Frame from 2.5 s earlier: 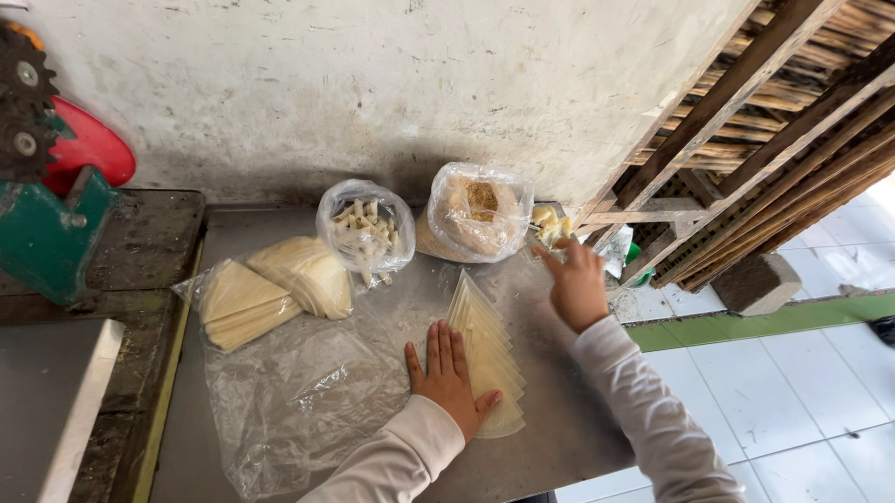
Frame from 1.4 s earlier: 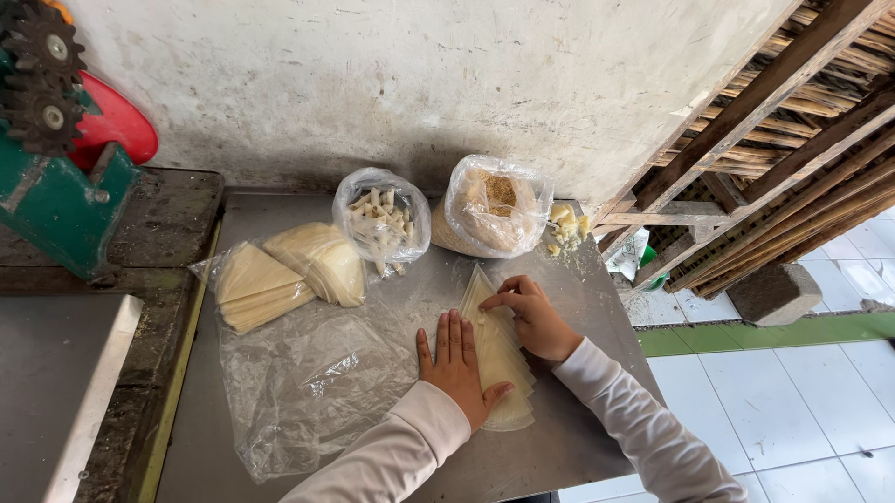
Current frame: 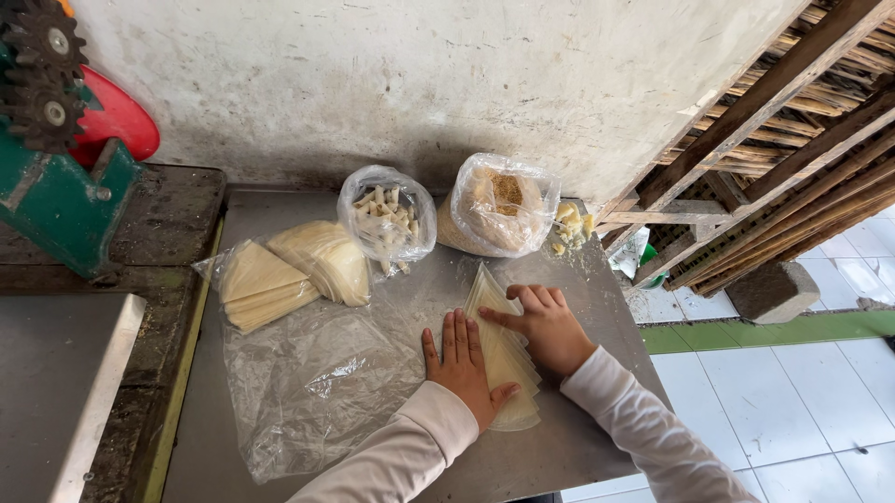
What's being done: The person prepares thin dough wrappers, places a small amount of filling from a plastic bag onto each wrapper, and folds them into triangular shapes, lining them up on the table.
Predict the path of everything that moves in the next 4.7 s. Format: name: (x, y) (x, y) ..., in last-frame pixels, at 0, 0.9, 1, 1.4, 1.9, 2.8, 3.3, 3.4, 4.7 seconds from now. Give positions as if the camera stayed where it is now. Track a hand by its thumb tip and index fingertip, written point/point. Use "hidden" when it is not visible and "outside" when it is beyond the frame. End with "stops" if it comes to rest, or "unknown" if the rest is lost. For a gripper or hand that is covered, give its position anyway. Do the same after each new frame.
left hand: (516, 385)/(468, 320) (513, 382)/(469, 319) (515, 382)/(471, 320) (514, 381)/(469, 320) (516, 381)/(469, 318) (517, 382)/(471, 320) (520, 380)/(471, 319) (519, 377)/(471, 317) (489, 426)/(488, 385)
right hand: (529, 324)/(481, 311) (619, 254)/(592, 226) (609, 260)/(583, 229) (607, 259)/(576, 240) (528, 300)/(492, 284) (516, 284)/(489, 256) (611, 279)/(588, 247) (623, 280)/(596, 254) (557, 184)/(546, 182)

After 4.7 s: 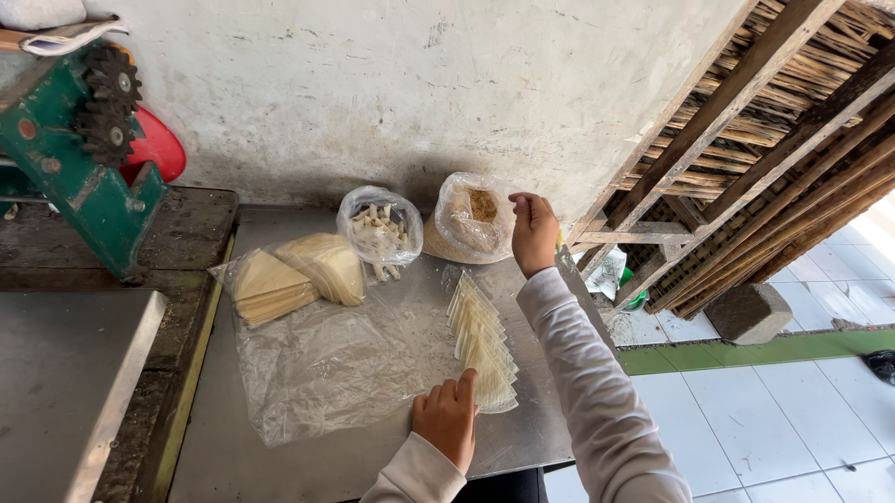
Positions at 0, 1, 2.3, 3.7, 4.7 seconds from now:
clear plastic spoon: (501, 207) (520, 345) (523, 320) hidden hidden
left hand: (471, 411)/(468, 372) (463, 409)/(457, 375) (479, 399)/(472, 364) (479, 406)/(493, 379) (477, 394)/(475, 367)
right hand: (521, 197)/(513, 196) (572, 335)/(552, 341) (576, 317)/(557, 322) (514, 400)/(517, 389) (486, 390)/(486, 382)

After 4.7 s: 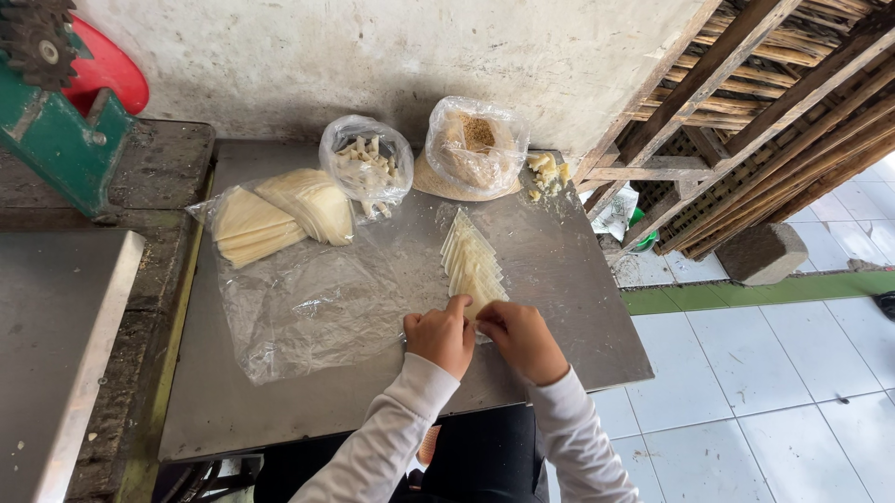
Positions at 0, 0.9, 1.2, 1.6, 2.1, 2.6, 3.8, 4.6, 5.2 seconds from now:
thin triangular dough wrapper: (475, 320) (475, 322) (479, 315) (479, 313) (477, 310) (480, 312) (368, 153) hidden hidden
left hand: (470, 328)/(469, 302) (473, 322)/(472, 300) (472, 320)/(473, 305) (475, 321)/(473, 301) (479, 316)/(475, 296) (477, 321)/(479, 302) (403, 168)/(365, 121) (476, 301)/(469, 269) (485, 325)/(475, 285)
right hand: (479, 324)/(479, 316) (483, 326)/(486, 321) (489, 316)/(488, 313) (486, 321)/(486, 311) (483, 315)/(486, 306) (486, 319)/(488, 308) (525, 170)/(539, 164) (524, 108)/(536, 118) (539, 108)/(531, 107)

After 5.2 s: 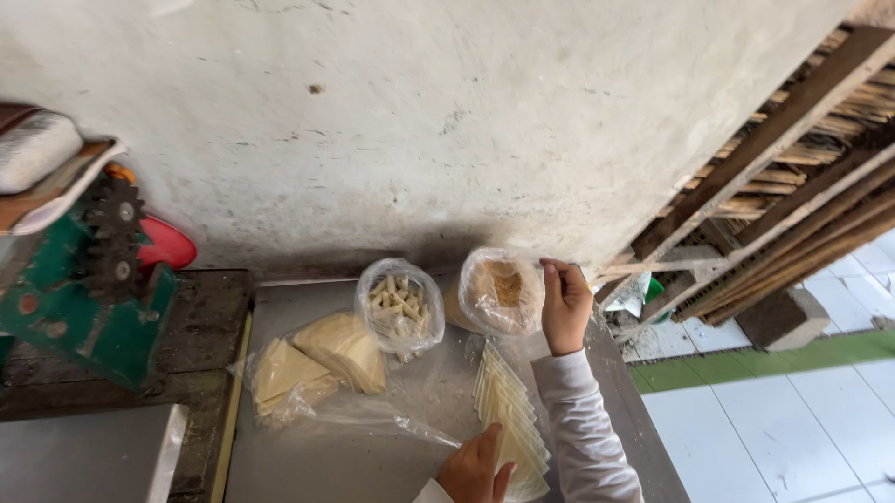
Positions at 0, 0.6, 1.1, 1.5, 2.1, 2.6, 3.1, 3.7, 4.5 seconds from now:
clear plastic spoon: (524, 275) (520, 286) (551, 319) (537, 452) (527, 469) (565, 435) hidden hidden hidden
left hand: (510, 470)/(497, 425) (501, 454)/(488, 413) (488, 472)/(484, 421) (482, 483)/(482, 437) (479, 476)/(468, 434) (482, 481)/(470, 441) (488, 479)/(484, 443) (492, 481)/(501, 449) (493, 476)/(502, 445)
right hand: (550, 265)/(542, 262) (559, 278)/(540, 283) (604, 328)/(585, 331) (584, 449)/(565, 452) (561, 470)/(555, 469) (613, 437)/(593, 431) (551, 317)/(582, 294) (532, 478)/(535, 472) (513, 485)/(509, 469)

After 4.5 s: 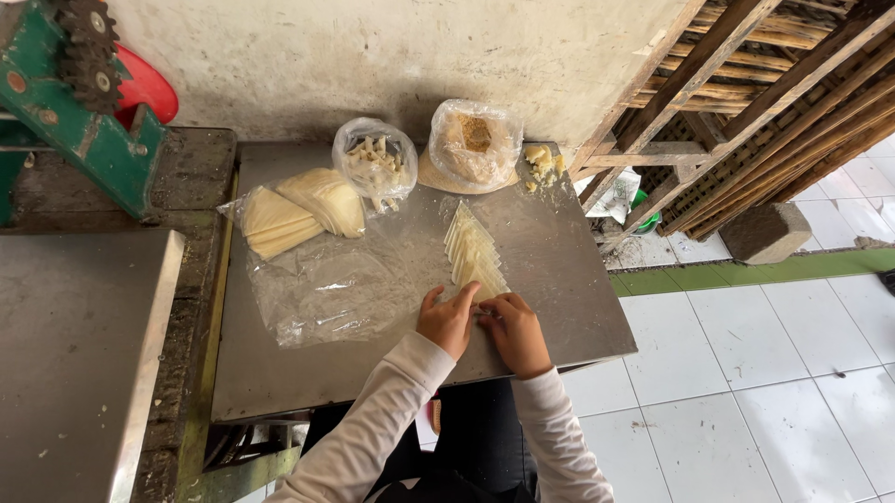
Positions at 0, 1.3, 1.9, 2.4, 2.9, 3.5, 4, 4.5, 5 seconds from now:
clear plastic spoon: hidden hidden hidden hidden hidden hidden (493, 129) (504, 131) (525, 240)
thin triangular dough wrapper: (481, 306) (476, 296) (478, 290) (475, 291) (467, 255) (417, 157) hidden hidden hidden
left hand: (471, 308)/(478, 282) (471, 299)/(476, 281) (471, 296)/(473, 279) (474, 296)/(470, 281) (453, 257)/(450, 221) (417, 163)/(401, 146) (474, 304)/(457, 271) (469, 297)/(464, 272) (466, 296)/(448, 264)
right hand: (487, 315)/(485, 303) (484, 298)/(484, 290) (484, 295)/(487, 289) (482, 295)/(485, 289) (477, 237)/(493, 236) (542, 214)/(542, 216) (513, 123)/(506, 121) (537, 128)/(527, 129) (564, 240)/(554, 240)

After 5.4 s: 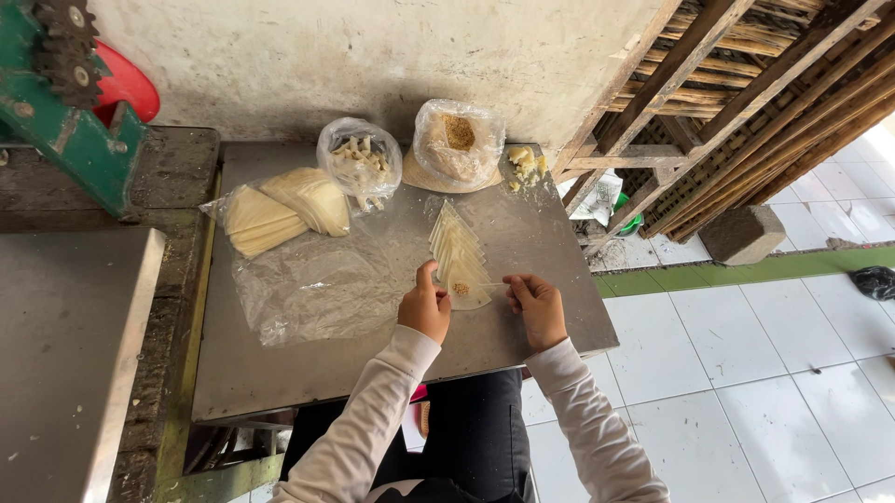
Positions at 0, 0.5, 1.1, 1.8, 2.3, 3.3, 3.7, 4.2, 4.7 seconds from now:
left hand: (446, 296)/(435, 265) (447, 291)/(434, 264) (449, 294)/(443, 265) (457, 296)/(449, 263) (451, 294)/(456, 266) (454, 293)/(457, 275) (451, 291)/(448, 274) (450, 291)/(456, 283) (451, 286)/(454, 269)
right hand: (515, 279)/(504, 281) (524, 278)/(513, 280) (502, 129)/(529, 115) (486, 300)/(490, 298) (476, 304)/(466, 294) (465, 292)/(467, 285) stops

